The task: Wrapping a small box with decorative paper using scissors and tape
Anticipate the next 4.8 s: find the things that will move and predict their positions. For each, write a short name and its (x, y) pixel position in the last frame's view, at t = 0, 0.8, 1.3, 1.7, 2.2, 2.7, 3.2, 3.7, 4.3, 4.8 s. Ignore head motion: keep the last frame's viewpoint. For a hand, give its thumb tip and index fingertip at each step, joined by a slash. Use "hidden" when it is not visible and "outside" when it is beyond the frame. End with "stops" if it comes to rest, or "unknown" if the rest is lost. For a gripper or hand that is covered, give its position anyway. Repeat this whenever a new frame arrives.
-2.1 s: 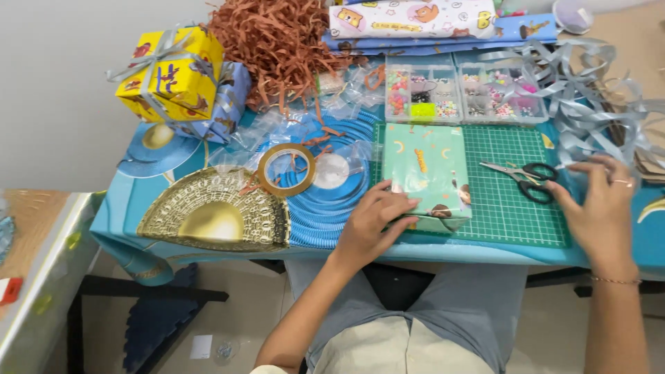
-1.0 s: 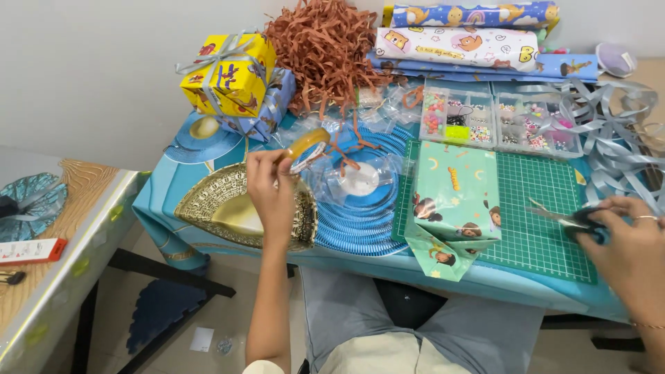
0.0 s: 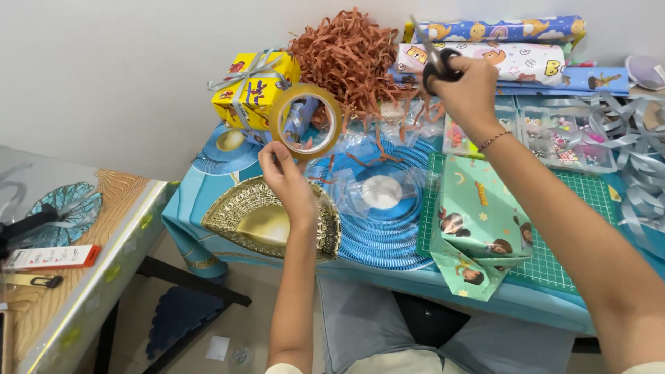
roll of clear tape: (306, 121) (301, 140) (403, 208) (492, 264) (562, 254) (576, 253) (570, 257) (564, 258) (607, 233) (539, 237)
black-handled scissors: (434, 58) (384, 95) (485, 86) (627, 280) outside outside outside outside outside outside
left hand: (276, 144)/(289, 142) (291, 174)/(289, 161) (381, 229)/(396, 228) (437, 238)/(441, 253) (480, 256)/(489, 282) (515, 277)/(504, 267) (522, 291)/(515, 287) (523, 310)/(521, 305) (584, 177)/(612, 191) (532, 147)/(520, 170)
right hand: (425, 81)/(431, 78) (388, 116)/(391, 118) (458, 106)/(453, 120) (536, 247)/(534, 204) (606, 279)/(658, 245) (625, 283)/outside (611, 269)/(648, 245) (601, 263)/(628, 242) (629, 279)/(615, 243) (585, 307)/(553, 287)

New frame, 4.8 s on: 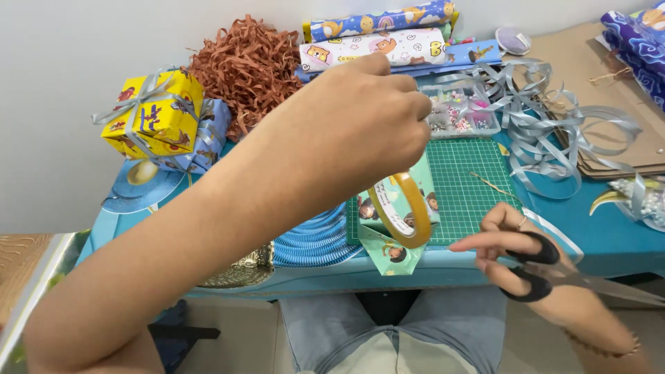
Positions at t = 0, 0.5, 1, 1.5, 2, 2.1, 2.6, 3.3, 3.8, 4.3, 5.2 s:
roll of clear tape: (399, 208) (337, 224) (357, 233) (403, 215) (443, 217) (445, 217) (455, 234) (463, 206) (448, 170) (453, 163) (473, 168)
black-handled scissors: (556, 273) (416, 215) (425, 209) (456, 201) (507, 202) (517, 200) (521, 211) (526, 189) (506, 159) (516, 157) (545, 164)
left hand: (385, 128)/(379, 151) (333, 170)/(316, 192) (334, 165)/(336, 196) (388, 159)/(387, 186) (428, 152)/(425, 189) (436, 153)/(429, 185) (453, 167)/(445, 199) (481, 148)/(476, 162) (472, 141)/(474, 134) (493, 118)/(487, 112) (425, 295)/(424, 287)
right hand: (477, 257)/(452, 245) (407, 252)/(471, 231) (424, 240)/(485, 228) (466, 227)/(508, 219) (501, 232)/(563, 222) (507, 232)/(575, 222) (510, 249)/(575, 229) (521, 213)/(580, 210) (506, 174)/(544, 188) (514, 173)/(554, 183) (546, 156)/(565, 164)

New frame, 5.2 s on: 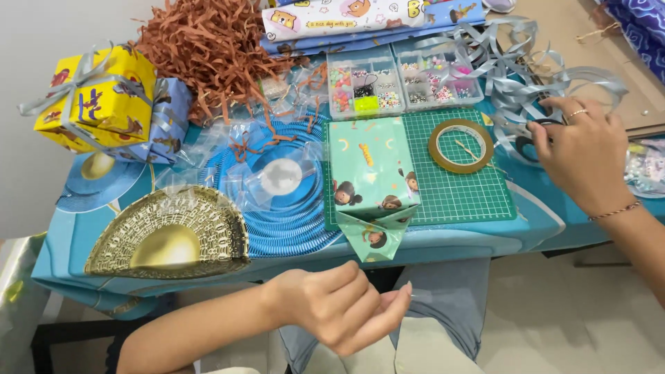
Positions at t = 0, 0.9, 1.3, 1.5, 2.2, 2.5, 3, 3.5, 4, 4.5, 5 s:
black-handled scissors: (532, 137) (518, 135) stops
left hand: (405, 295)/(404, 286) (400, 312)/(401, 304) (392, 309)/(395, 304) (379, 303)/(381, 285) (366, 240)/(374, 237) (372, 235)/(374, 229) (367, 219)/(362, 217) (371, 222)/(364, 221) (372, 224)/(369, 220) (372, 221)/(368, 218) (376, 213)/(368, 216)
right hand: (533, 128)/(552, 135) (417, 331)/(459, 317) (416, 319)/(461, 309) (429, 315)/(456, 315) (425, 280)/(430, 276) (404, 255)/(406, 256) (390, 251)/(392, 255) (388, 249)/(390, 255) (388, 236)/(388, 237) (393, 218)/(389, 224) (387, 222)/(390, 228)

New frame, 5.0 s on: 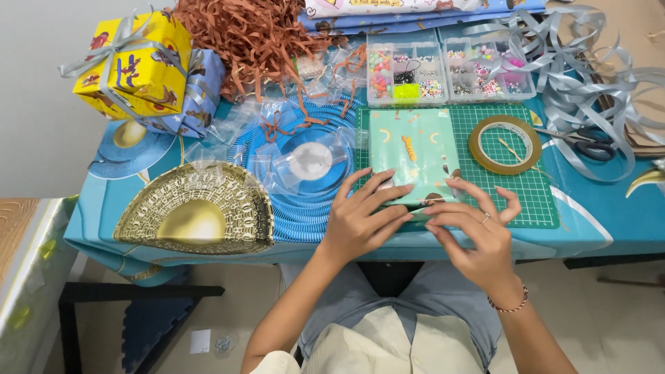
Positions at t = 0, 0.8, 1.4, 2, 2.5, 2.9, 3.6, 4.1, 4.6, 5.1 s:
left hand: (417, 211)/(407, 213) (417, 218)/(407, 218) (413, 214)/(404, 211) (414, 208)/(402, 186) (412, 210)/(396, 189) (410, 208)/(394, 190) (411, 209)/(394, 193) (402, 210)/(402, 185) (404, 211)/(405, 189) (404, 211)/(406, 191)
right hand: (426, 221)/(429, 227) (434, 223)/(431, 226) (423, 240)/(421, 239) (426, 231)/(433, 232) (428, 235)/(433, 235) (421, 239)/(425, 235) (432, 245)/(435, 242) (429, 239)/(435, 240) (422, 215)/(425, 218) (423, 206)/(426, 212)

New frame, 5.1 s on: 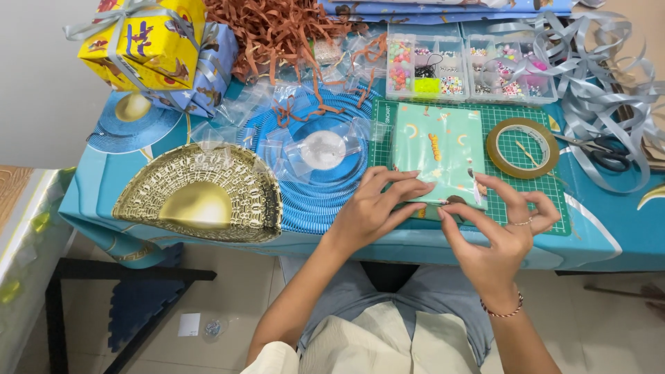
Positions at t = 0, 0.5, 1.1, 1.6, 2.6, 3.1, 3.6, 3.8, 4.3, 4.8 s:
green gift-wrapped box: (439, 158) (438, 159) (436, 158) (436, 158) (427, 166) (453, 152) (460, 183) (461, 198) (455, 211) (440, 176)
left hand: (422, 205)/(427, 185) (422, 204)/(427, 187) (421, 205)/(424, 185) (421, 204)/(423, 185) (370, 182)/(370, 149) (401, 192)/(393, 139) (369, 204)/(386, 192) (391, 229)/(379, 177) (424, 266)/(386, 179) (366, 205)/(374, 168)
right hand: (443, 202)/(446, 208) (444, 197)/(450, 206) (438, 203)/(477, 182) (438, 202)/(479, 182) (519, 193)/(514, 159) (464, 204)/(528, 148) (532, 228)/(527, 200) (529, 244)/(526, 187) (498, 258)/(485, 222) (493, 227)/(510, 178)

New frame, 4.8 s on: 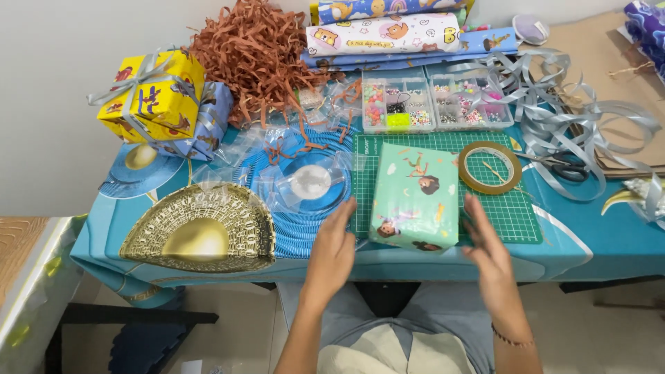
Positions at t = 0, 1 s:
left hand: (350, 228)/(355, 194) (347, 192)/(347, 164)
right hand: (466, 240)/(476, 195) (517, 120)/(515, 126)

